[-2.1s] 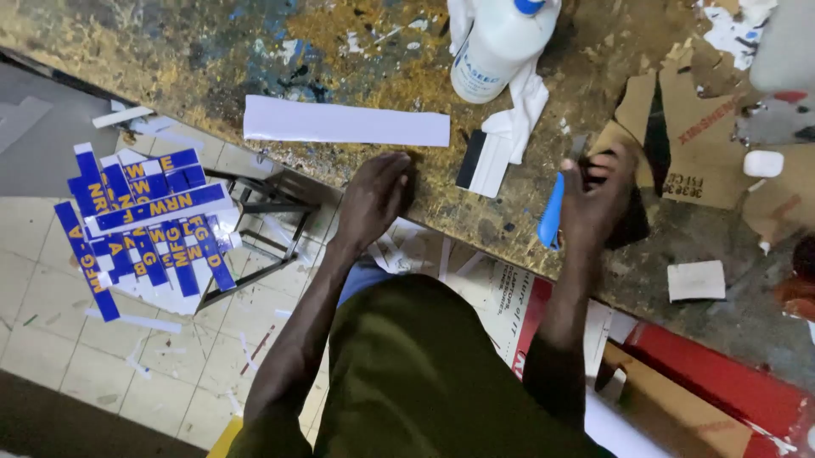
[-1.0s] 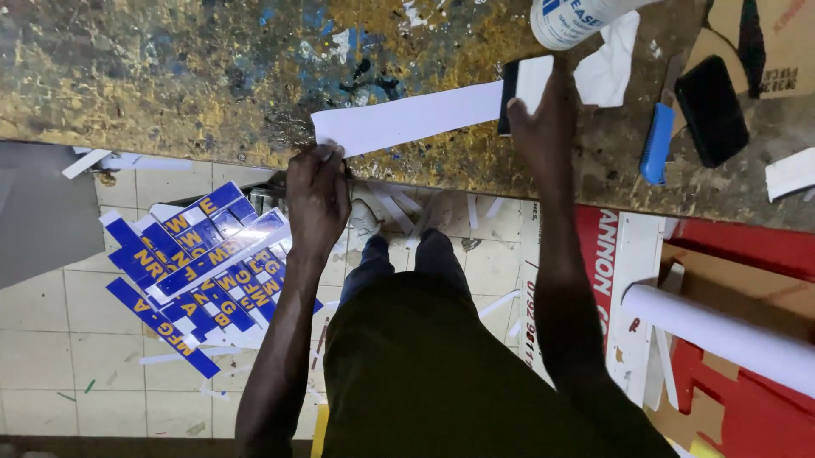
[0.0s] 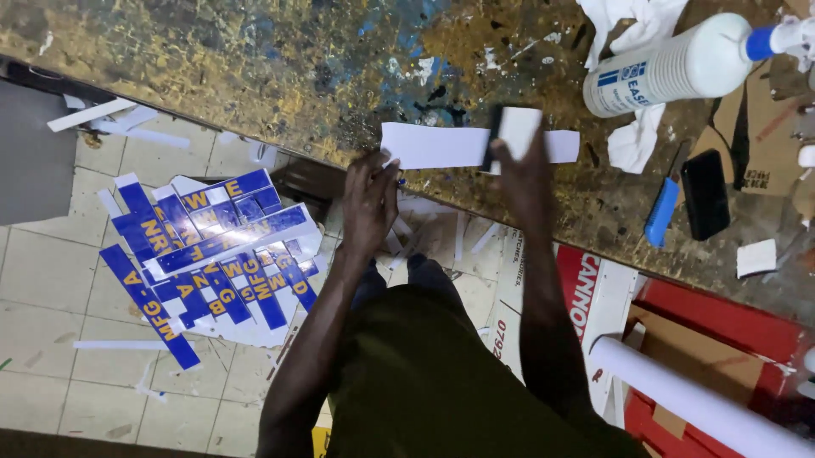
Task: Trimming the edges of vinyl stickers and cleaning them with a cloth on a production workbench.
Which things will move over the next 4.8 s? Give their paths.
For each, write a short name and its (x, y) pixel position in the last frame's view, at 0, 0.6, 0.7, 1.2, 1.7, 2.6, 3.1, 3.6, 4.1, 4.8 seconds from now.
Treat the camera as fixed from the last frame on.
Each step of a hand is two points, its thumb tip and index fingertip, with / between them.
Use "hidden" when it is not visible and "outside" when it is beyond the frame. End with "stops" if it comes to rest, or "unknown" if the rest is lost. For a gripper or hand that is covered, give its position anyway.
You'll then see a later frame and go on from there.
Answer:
white squeegee with black felt edge: (513, 137) (446, 139) (494, 138) (512, 150) (522, 144) (523, 157) (475, 147) (613, 164) (614, 162) (611, 155)
left hand: (394, 172)/(400, 163) (382, 177)/(390, 164) (394, 184)/(402, 167) (445, 200)/(423, 157) (495, 199)/(487, 159) (431, 194)/(415, 151) (435, 194)/(413, 148) (441, 191)/(421, 144) (438, 190)/(430, 148) (437, 189)/(440, 151)
right hand: (497, 141)/(533, 118) (425, 148)/(451, 126) (480, 141)/(514, 115) (506, 150)/(526, 135) (511, 145)/(523, 135) (504, 165)/(529, 140) (460, 164)/(485, 126) (585, 161)/(616, 155) (598, 160)/(621, 149) (600, 155)/(620, 138)

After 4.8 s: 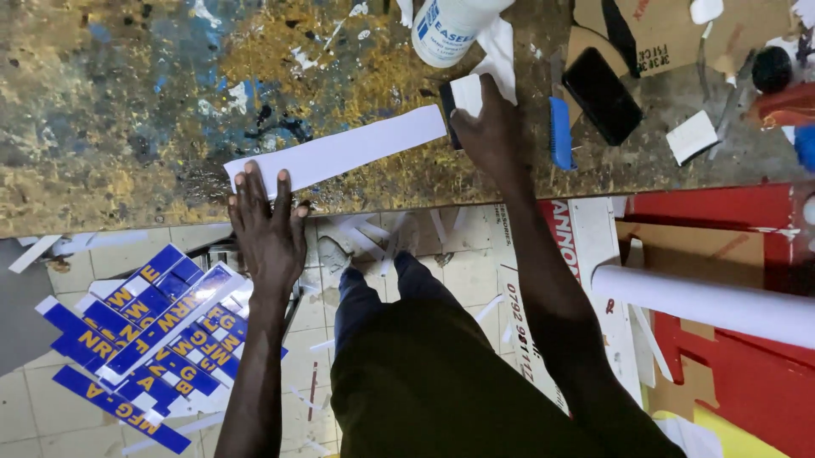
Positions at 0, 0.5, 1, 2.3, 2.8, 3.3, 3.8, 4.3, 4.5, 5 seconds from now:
long white vinyl sticker strip: (337, 151) (332, 155) (345, 159) (336, 157) (329, 161) (335, 165) (342, 167) stops
white squeegee with black felt edge: (463, 107) (449, 118) (336, 150) (257, 177) (279, 179) (373, 160) (482, 160) (552, 168) (566, 168) (568, 164)
white cleaning cloth: (499, 57) (499, 57) (499, 57) (499, 57) (499, 57) (499, 57) (499, 57) (507, 41) (497, 12) (578, 115)
left hand: (300, 208)/(281, 171) (277, 211)/(256, 182) (286, 213)/(266, 184) (262, 214)/(249, 195) (252, 218)/(236, 181) (303, 215)/(266, 171) (421, 218)/(413, 198) (535, 91)/(502, 80) (517, 66)/(507, 45) (577, 112)/(593, 82)
right hand: (455, 110)/(473, 85) (440, 115)/(450, 87) (313, 155)/(330, 129) (247, 180)/(248, 148) (250, 180)/(273, 146) (345, 155)/(369, 135) (500, 136)/(493, 125) (560, 147)/(562, 136) (573, 150)/(572, 137) (573, 148)/(580, 126)

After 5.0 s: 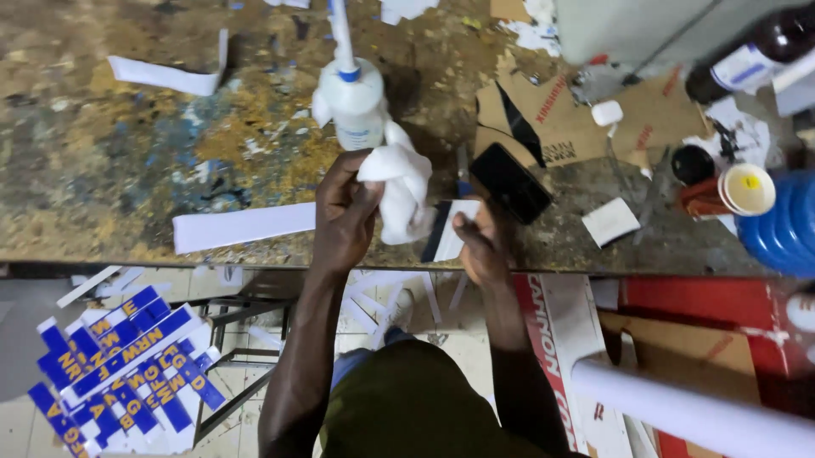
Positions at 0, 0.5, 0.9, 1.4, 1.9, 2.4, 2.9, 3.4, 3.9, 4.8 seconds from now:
white squeegee with black felt edge: (452, 230) (275, 357) (262, 399) (402, 281) (425, 189) (334, 221) (353, 254) (356, 284) (355, 312) (345, 298)
white cleaning cloth: (397, 182) (223, 338) (222, 392) (319, 294) (375, 201) (358, 250) (316, 288) (328, 267) (317, 244) (344, 315)
left hand: (367, 176)/(380, 155) (143, 373)/(152, 310) (189, 431)/(183, 387) (306, 328)/(298, 288) (359, 213)/(379, 217) (340, 223)/(356, 238) (341, 260)/(356, 283) (323, 261)/(345, 279) (273, 216)/(285, 201) (342, 296)/(352, 316)
right hand: (453, 217)/(462, 199) (273, 351)/(274, 334) (261, 374)/(269, 367) (396, 251)/(404, 232) (418, 160)/(419, 145) (317, 193)/(333, 169) (356, 225)/(366, 211) (355, 255)/(362, 237) (353, 286)/(354, 268) (349, 279)/(359, 250)

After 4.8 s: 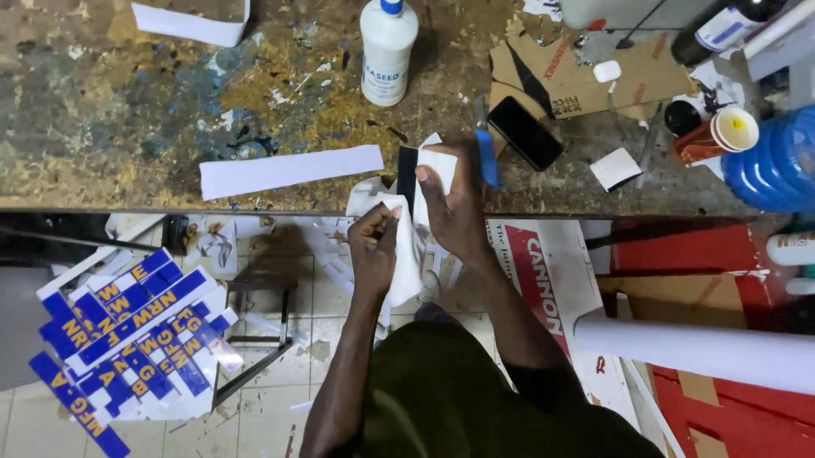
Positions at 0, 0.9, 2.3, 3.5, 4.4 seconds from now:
white squeegee with black felt edge: (427, 182) (443, 216) (574, 173) stops
white cleaning cloth: (395, 235) (383, 207) (496, 141) (508, 148) (518, 84)
left hand: (397, 213)/(408, 229) (365, 168)/(378, 187) (471, 166)/(513, 127) (436, 132)/(425, 55) (470, 152)/(484, 116)
right hand: (425, 170)/(427, 151) (446, 197)/(445, 184) (512, 99)/(505, 105) (532, 120)/(526, 107) (549, 44)/(527, 19)

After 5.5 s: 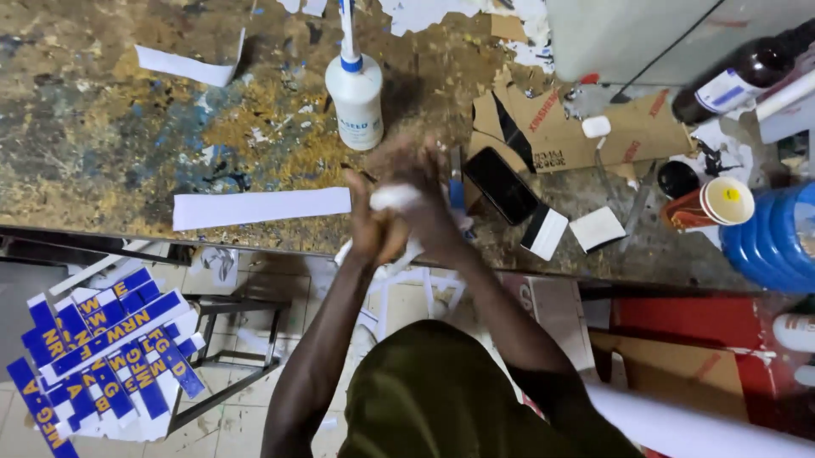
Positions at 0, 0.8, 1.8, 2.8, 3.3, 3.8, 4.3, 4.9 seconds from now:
white cleaning cloth: (397, 204) (444, 171) (439, 164) (422, 180) (434, 176) (441, 144) (436, 174) (393, 199)
blue utility knife: (456, 191) hidden (480, 200) (430, 233) (451, 227) (501, 222) (475, 216) (457, 157)
left hand: (348, 184)/(401, 240) (452, 190)/(444, 149) (439, 217)/(441, 206) (400, 220)/(410, 206) (423, 200)/(429, 208) (428, 139)/(429, 134) (403, 180)/(411, 171) (357, 200)/(363, 191)
right hand: (391, 200)/(380, 180) (467, 152)/(444, 148) (481, 211)/(501, 186) (427, 243)/(430, 211) (450, 235)/(443, 211) (504, 231)/(499, 212) (465, 217)/(468, 206) (449, 176)/(460, 140)

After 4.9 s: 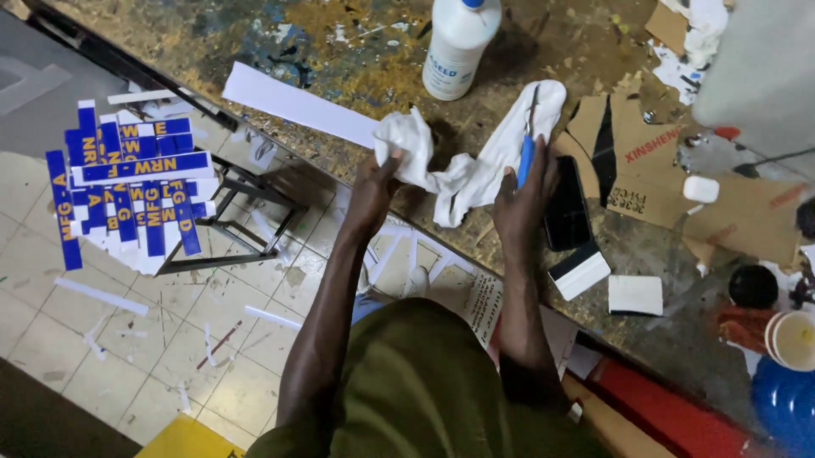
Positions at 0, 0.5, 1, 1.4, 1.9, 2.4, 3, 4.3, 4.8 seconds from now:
long white vinyl sticker strip: (307, 109) (307, 109) (314, 114) (317, 119) (292, 102) (214, 117) (150, 76) (174, 51) (198, 38)
white cleaning cloth: (439, 165) (413, 138) (427, 140) (420, 158) (413, 136) (408, 134) (315, 77) (377, 24) (266, 22)
left hand: (403, 150)/(413, 142) (331, 138)/(326, 124) (324, 122)/(331, 96) (330, 130)/(335, 104) (287, 111)/(287, 96) (220, 104)/(219, 113) (149, 63)/(149, 75) (170, 36)/(168, 53) (200, 30)/(197, 36)
right hand: (508, 168)/(540, 136) (417, 149)/(412, 123) (422, 152)/(439, 138) (416, 172)/(431, 153) (378, 168)/(397, 131) (387, 164)/(398, 125) (307, 105)/(302, 72) (347, 36)/outside (254, 33)/(247, 2)

